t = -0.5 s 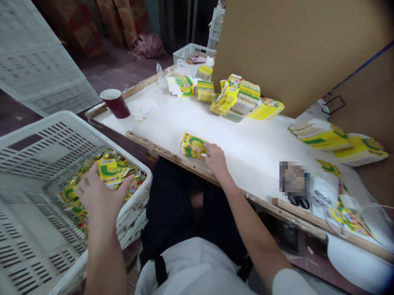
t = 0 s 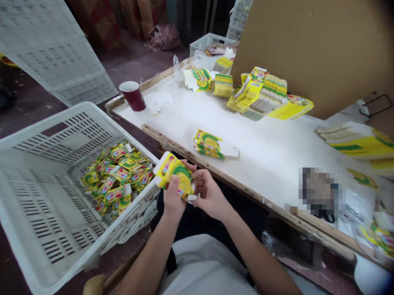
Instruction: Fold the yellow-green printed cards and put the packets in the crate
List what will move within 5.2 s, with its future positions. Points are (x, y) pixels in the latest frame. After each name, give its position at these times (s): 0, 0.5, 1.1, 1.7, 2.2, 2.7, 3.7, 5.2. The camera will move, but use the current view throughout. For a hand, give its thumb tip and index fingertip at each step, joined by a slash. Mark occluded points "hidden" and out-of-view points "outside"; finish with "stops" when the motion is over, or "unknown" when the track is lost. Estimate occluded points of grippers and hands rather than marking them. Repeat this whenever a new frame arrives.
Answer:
yellow-green printed card packet: (175, 175) (192, 177) (208, 181) (204, 185) (207, 183) (199, 176) (102, 173) (102, 173)
yellow-green printed card packet: (211, 143) (211, 143) (211, 143) (211, 143) (211, 143) (211, 143) (174, 174) (207, 175)
left hand: (176, 172)/(185, 164) (186, 174)/(188, 170) (209, 195)/(206, 170) (204, 192)/(199, 170) (207, 193)/(203, 175) (199, 183)/(194, 167) (167, 164)/(183, 165) (209, 187)/(199, 170)
right hand: (187, 200)/(193, 179) (209, 186)/(206, 181) (214, 180)/(225, 155) (212, 189)/(199, 180) (217, 191)/(207, 183) (203, 182)/(209, 155) (192, 197)/(196, 177) (215, 183)/(225, 158)

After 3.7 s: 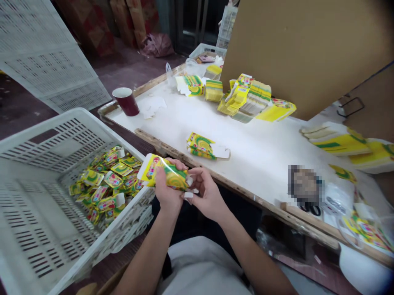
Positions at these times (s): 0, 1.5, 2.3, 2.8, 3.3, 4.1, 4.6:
yellow-green printed card packet: (165, 174) (198, 174) (203, 177) (204, 185) stops
left hand: (159, 165)/(175, 165) (201, 187)/(191, 170) (211, 193)/(196, 168) (210, 197)/(204, 170) (209, 195)/(205, 171) stops
right hand: (184, 197)/(188, 177) (206, 181)/(214, 157) (217, 168)/(199, 164) (204, 179)/(199, 164) (210, 180)/(203, 165) (213, 181)/(204, 167) (210, 181)/(200, 175)

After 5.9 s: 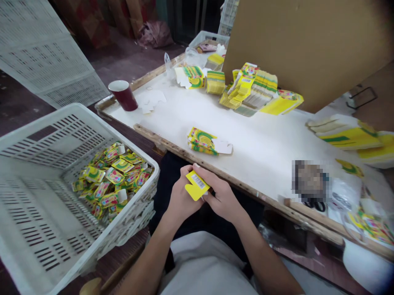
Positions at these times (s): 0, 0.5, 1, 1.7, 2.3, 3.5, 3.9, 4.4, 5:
yellow-green printed card packet: (196, 185) (200, 179) (200, 177) (200, 176) (202, 178) (201, 182) (201, 182) (206, 183) (206, 184)
left hand: (204, 189)/(198, 172) (203, 187)/(200, 170) (202, 185)/(204, 171) (205, 185)/(200, 167) (200, 186)/(196, 166) (202, 193)/(200, 175) (201, 192)/(201, 173) (204, 194)/(205, 170) (203, 194)/(207, 172)
right hand: (201, 190)/(194, 167) (202, 186)/(200, 165) (203, 191)/(201, 168) (211, 188)/(210, 159) (211, 178)/(208, 165) (209, 192)/(198, 183) (207, 189)/(199, 178) (205, 191)/(208, 172) (205, 192)/(205, 175)

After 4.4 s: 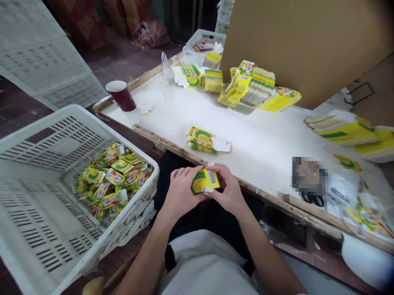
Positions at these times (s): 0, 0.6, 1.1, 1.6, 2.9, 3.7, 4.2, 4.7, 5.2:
yellow-green printed card packet: (204, 181) (204, 182) (204, 182) (204, 182) (204, 183) (201, 181) (112, 161) (111, 192) (111, 192)
yellow-green printed card packet: (203, 139) (203, 139) (203, 139) (203, 139) (203, 139) (203, 139) (203, 139) (201, 136) (179, 170)
left hand: (203, 192)/(203, 169) (202, 193)/(206, 170) (202, 193)/(204, 172) (203, 194)/(205, 172) (203, 195)/(206, 174) (204, 192)/(202, 171) (139, 161)/(88, 151) (194, 172)/(181, 151) (175, 165)/(178, 158)
right hand: (204, 189)/(206, 170) (204, 189)/(204, 173) (202, 191)/(202, 175) (202, 191)/(201, 176) (203, 191)/(201, 179) (202, 191)/(205, 168) (220, 144)/(221, 134) (209, 151)/(212, 139) (183, 191)/(186, 170)

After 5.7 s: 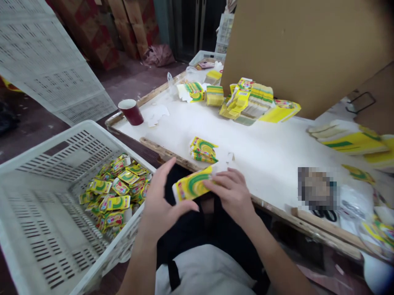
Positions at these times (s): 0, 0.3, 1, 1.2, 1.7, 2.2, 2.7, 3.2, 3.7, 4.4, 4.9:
yellow-green printed card packet: (196, 184) (206, 190) (210, 187) (203, 187) (202, 190) (121, 167) hidden hidden hidden hidden hidden
yellow-green printed card packet: (206, 150) (206, 150) (206, 150) (206, 150) (206, 150) (205, 148) (176, 185) (189, 181) (204, 190) stops
left hand: (196, 196)/(176, 160) (208, 202)/(201, 176) (205, 198)/(202, 175) (202, 195)/(198, 178) (202, 203)/(201, 181) (146, 176)/(123, 165) (183, 189)/(186, 174) (188, 181)/(189, 179) (206, 206)/(202, 177) (205, 202)/(201, 180) (201, 199)/(198, 181)
right hand: (215, 187)/(202, 184) (217, 190)/(224, 163) (220, 187)/(212, 171) (214, 193)/(206, 176) (206, 202)/(200, 188) (216, 156)/(213, 148) (189, 207)/(195, 186) (198, 196)/(202, 193) (209, 199)/(197, 197) (202, 200)/(199, 174) (214, 196)/(200, 194)

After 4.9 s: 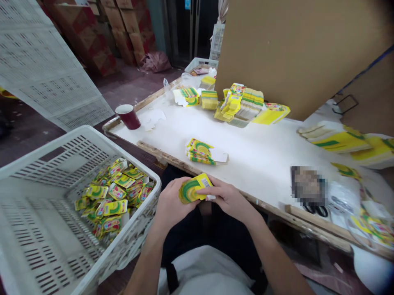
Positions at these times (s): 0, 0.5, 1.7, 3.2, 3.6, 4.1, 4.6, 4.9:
yellow-green printed card packet: (196, 188) (198, 192) (89, 201) stops
yellow-green printed card packet: (202, 151) (202, 151) (200, 148) (199, 186) (202, 190) (200, 194) (200, 192) (197, 192)
left hand: (197, 199)/(193, 181) (199, 205)/(197, 183) (187, 186)/(178, 170) (206, 198)/(196, 175) (206, 202)/(203, 178) (204, 206)/(200, 186) (199, 204)/(205, 185) (199, 203)/(200, 182)
right hand: (209, 196)/(195, 193) (208, 202)/(197, 194) (207, 163)/(211, 152) (206, 179)/(201, 164) (205, 182)/(200, 167) (208, 205)/(192, 194) (205, 204)/(192, 198) (201, 202)/(193, 182)

